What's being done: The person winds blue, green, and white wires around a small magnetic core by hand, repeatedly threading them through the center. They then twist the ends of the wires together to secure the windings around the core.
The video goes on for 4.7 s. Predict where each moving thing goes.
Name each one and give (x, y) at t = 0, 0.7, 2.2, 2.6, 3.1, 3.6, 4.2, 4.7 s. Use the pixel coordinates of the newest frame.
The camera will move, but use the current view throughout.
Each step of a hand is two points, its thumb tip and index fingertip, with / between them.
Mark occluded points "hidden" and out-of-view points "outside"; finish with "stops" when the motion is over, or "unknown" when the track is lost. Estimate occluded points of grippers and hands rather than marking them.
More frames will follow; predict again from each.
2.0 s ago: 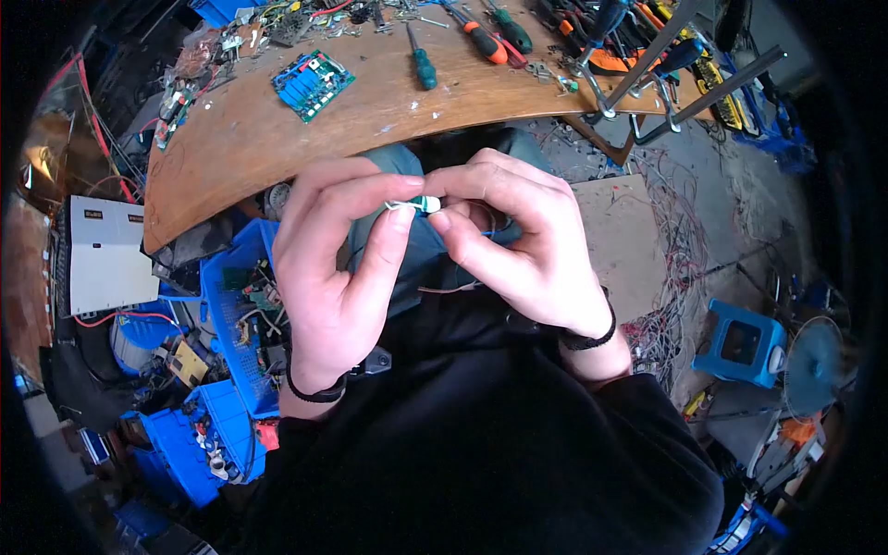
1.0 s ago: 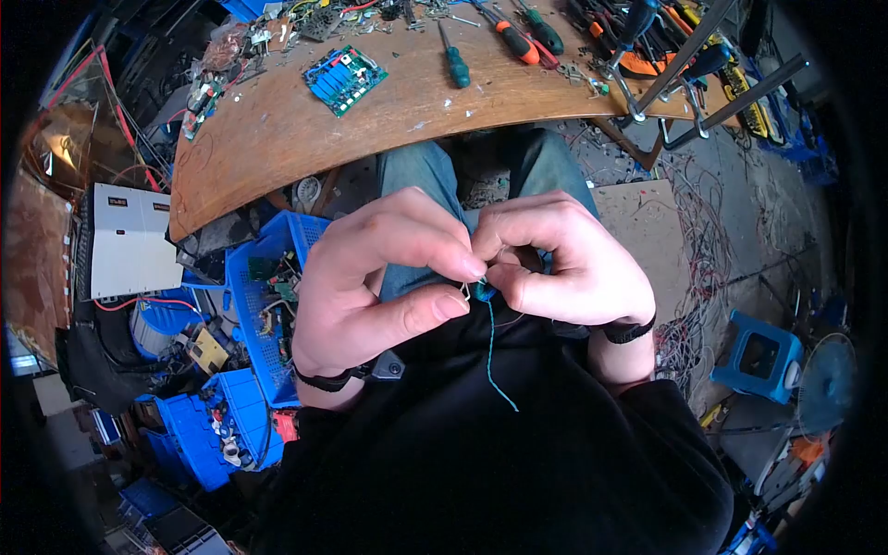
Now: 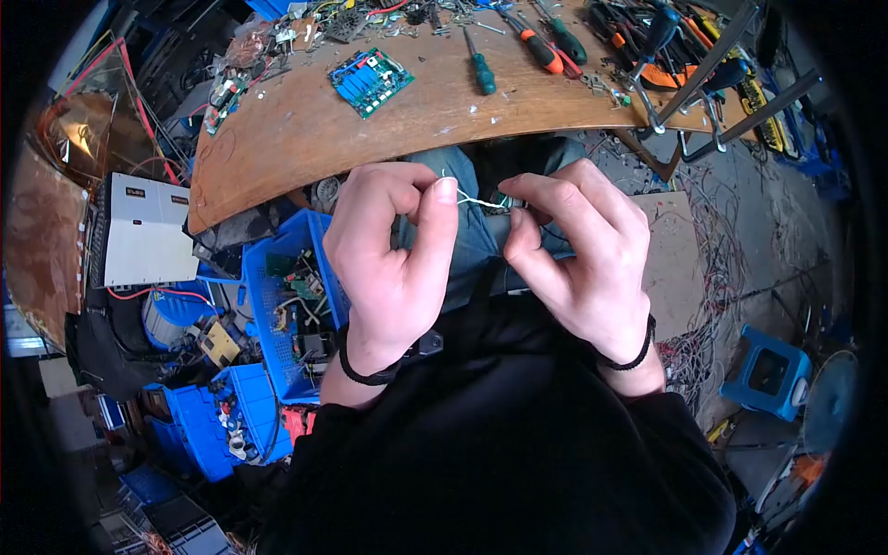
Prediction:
small toroidal core wound with blue, green and white wires: (505, 203) (523, 212) (518, 202) (514, 201) (503, 191) (517, 217) (528, 243) (535, 188)
left hand: (441, 188)/(418, 212) (461, 223)/(460, 199) (458, 194)/(457, 189) (454, 201)/(475, 205) (469, 185)/(451, 167) (494, 221)/(490, 209) (495, 239)/(494, 213) (504, 225)/(488, 210)
right hand: (521, 222)/(524, 197) (538, 223)/(535, 205) (522, 219)/(528, 197) (516, 217)/(522, 190) (506, 205)/(524, 183) (540, 222)/(543, 214) (535, 268)/(529, 233) (534, 217)/(567, 189)

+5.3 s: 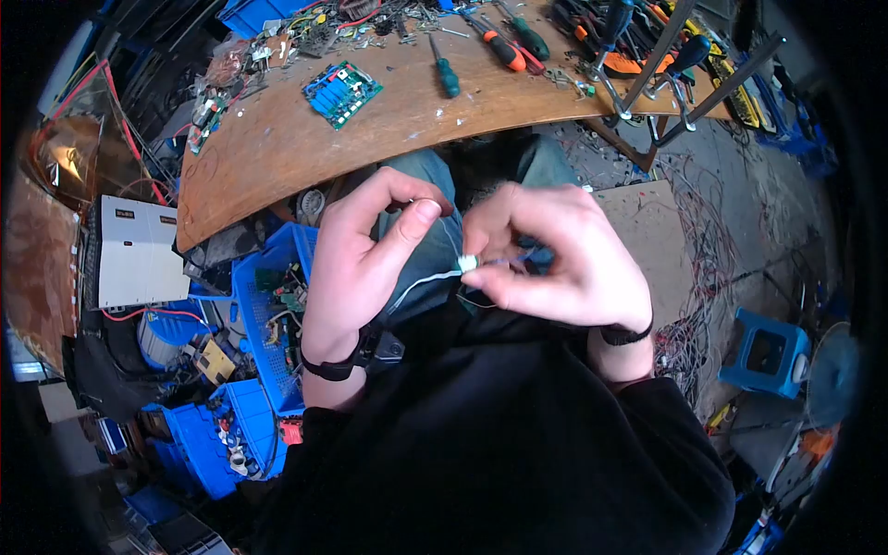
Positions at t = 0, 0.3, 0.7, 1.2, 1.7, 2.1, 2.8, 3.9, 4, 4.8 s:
small toroidal core wound with blue, green and white wires: (466, 264) (485, 200) (461, 226) (464, 211) (463, 206) (459, 203) (457, 214) (453, 230) (451, 226) (459, 219)
left hand: (434, 209)/(426, 201) (456, 238)/(452, 221) (452, 232)/(443, 208) (434, 215)/(430, 202) (432, 209)/(420, 191) (441, 208)/(433, 195) (439, 220)/(442, 197) (453, 234)/(432, 217) (451, 233)/(429, 220) (471, 250)/(454, 185)
right hand: (485, 273)/(487, 241) (498, 208)/(499, 183) (485, 211)/(467, 198) (488, 197)/(464, 188) (486, 203)/(469, 187) (483, 202)/(473, 188) (482, 220)/(466, 184) (461, 260)/(472, 213) (463, 257)/(469, 210) (474, 246)/(483, 190)

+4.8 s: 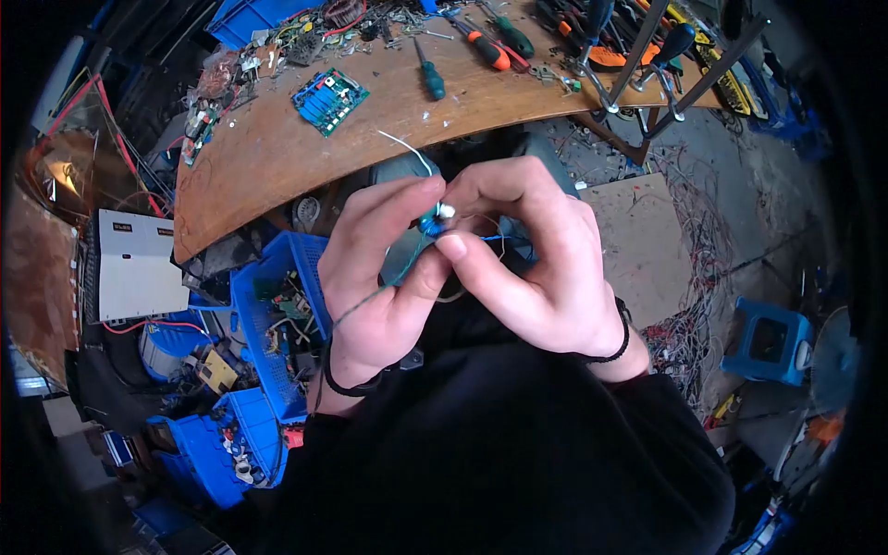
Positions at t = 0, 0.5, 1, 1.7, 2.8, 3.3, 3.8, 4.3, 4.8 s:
small toroidal core wound with blue, green and white wires: (436, 219) (436, 250) (423, 247) (428, 250) (440, 207) (444, 195) (449, 207) (444, 221) (439, 223)
left hand: (450, 250)/(429, 186) (433, 286)/(411, 213) (422, 284)/(403, 216) (420, 283)/(405, 226) (431, 236)/(405, 183) (395, 213)/(393, 192) (403, 207)/(407, 205) (426, 252)/(413, 233) (420, 243)/(405, 230)
right hand: (451, 245)/(457, 189) (468, 226)/(453, 207) (456, 265)/(471, 246) (478, 266)/(478, 240) (444, 232)/(429, 188) (465, 189)/(434, 182) (455, 230)/(428, 178) (444, 258)/(429, 189) (445, 255)/(428, 197)

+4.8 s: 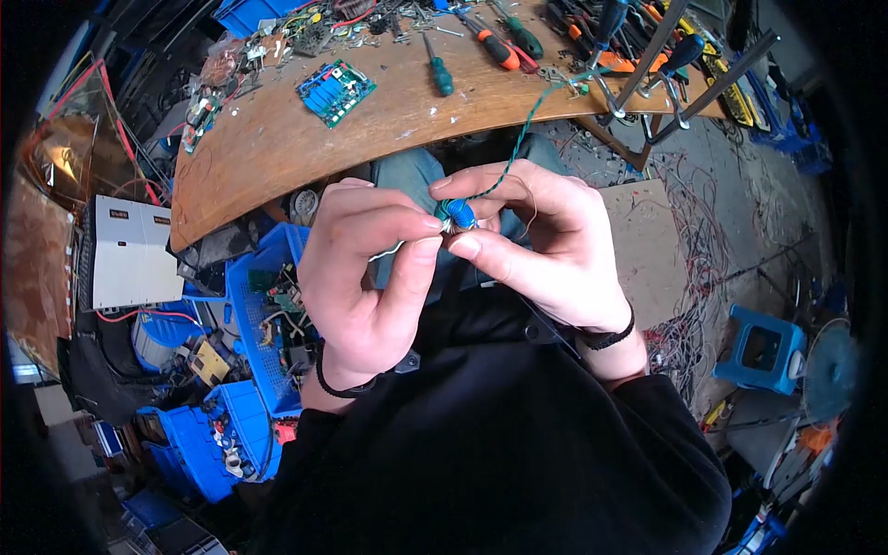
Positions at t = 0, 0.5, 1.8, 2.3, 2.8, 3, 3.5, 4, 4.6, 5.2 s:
small toroidal core wound with blue, green and white wires: (457, 215) (448, 247) (477, 213) (469, 235) (474, 256) (474, 264) (446, 214) (397, 153) (406, 142) (398, 141)
left hand: (435, 235)/(423, 221) (448, 259)/(415, 244) (455, 237)/(447, 234) (444, 233)/(437, 218) (464, 276)/(447, 259) (440, 253)/(411, 234) (392, 209)/(392, 160) (411, 162)/(402, 145) (398, 147)/(404, 138) (390, 141)/(404, 135)
right hand: (462, 247)/(446, 189) (466, 255)/(438, 231) (482, 242)/(509, 185) (479, 261)/(495, 205) (484, 288)/(489, 217) (488, 287)/(496, 224) (463, 237)/(478, 202) (472, 138)/(478, 138) (430, 176)/(438, 145) (488, 110)/(467, 108)

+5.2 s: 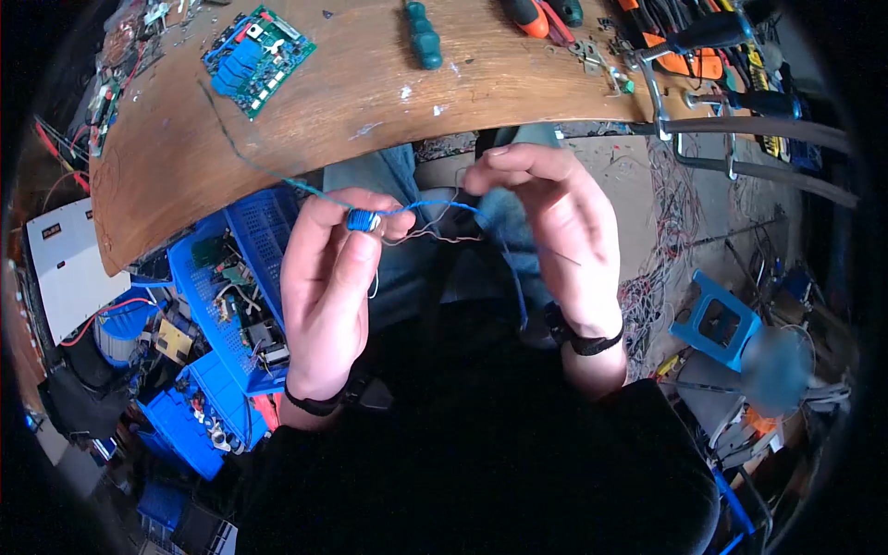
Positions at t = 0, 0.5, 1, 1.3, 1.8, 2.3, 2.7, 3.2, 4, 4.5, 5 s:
small toroidal core wound with blue, green and white wires: (364, 221) (357, 267) (384, 280) (361, 245) (394, 256) (399, 272) (409, 255) (400, 297) (377, 250) (434, 248) (423, 250)
left hand: (350, 230)/(372, 199) (355, 262)/(365, 233) (391, 299)/(373, 236) (341, 253)/(370, 221) (384, 265)/(412, 249) (399, 286)/(407, 248) (377, 241)/(417, 257) (394, 299)/(415, 281) (354, 245)/(381, 240) (418, 247)/(434, 230) (404, 249)/(426, 230)
right hand: (539, 197)/(493, 165) (525, 256)/(500, 224) (550, 242)/(506, 201) (514, 231)/(496, 212) (566, 191)/(537, 176) (539, 242)/(500, 223) (549, 302)/(516, 310) (574, 347)/(500, 314) (503, 276)/(507, 264) (547, 200)/(551, 180) (566, 192)/(521, 164)

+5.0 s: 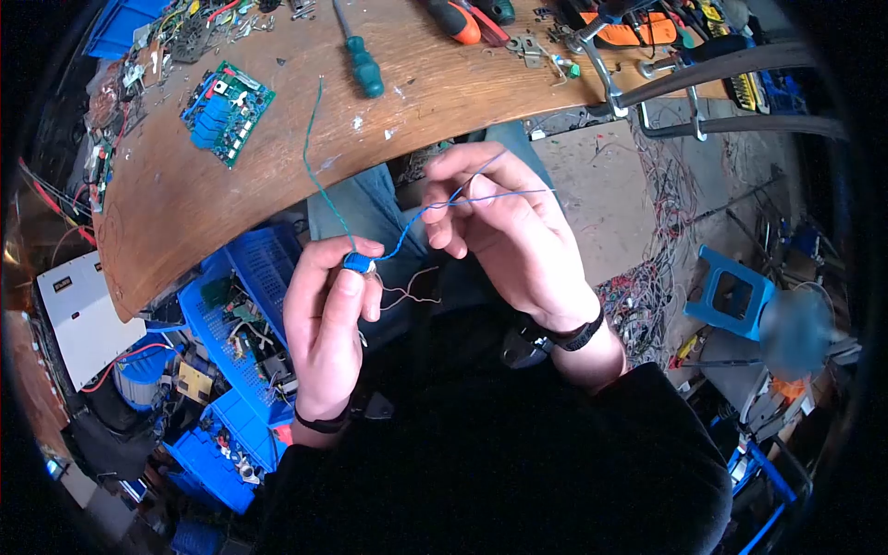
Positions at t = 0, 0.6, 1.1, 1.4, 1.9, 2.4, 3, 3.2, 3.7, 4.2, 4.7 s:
small toroidal core wound with blue, green and white wires: (359, 264) (341, 263) (363, 285) (366, 291) (374, 292) (380, 271) (393, 276) (396, 275) (382, 271) (364, 267) (388, 263)
left hand: (346, 265)/(371, 246) (324, 264)/(351, 249) (346, 286)/(373, 266) (350, 297)/(379, 274) (358, 300)/(395, 277) (358, 270)/(399, 268) (387, 279)/(398, 255) (388, 275)/(404, 254) (362, 273)/(400, 266) (360, 273)/(371, 246) (368, 255)/(409, 253)
right hand: (482, 187)/(435, 171) (471, 197)/(423, 198) (490, 233)/(438, 270) (486, 246)/(437, 281) (446, 269)/(404, 269) (444, 215)/(434, 194) (441, 203)/(396, 198) (447, 205)/(415, 203) (479, 250)/(441, 271) (433, 230)/(399, 218) (447, 236)/(411, 226)

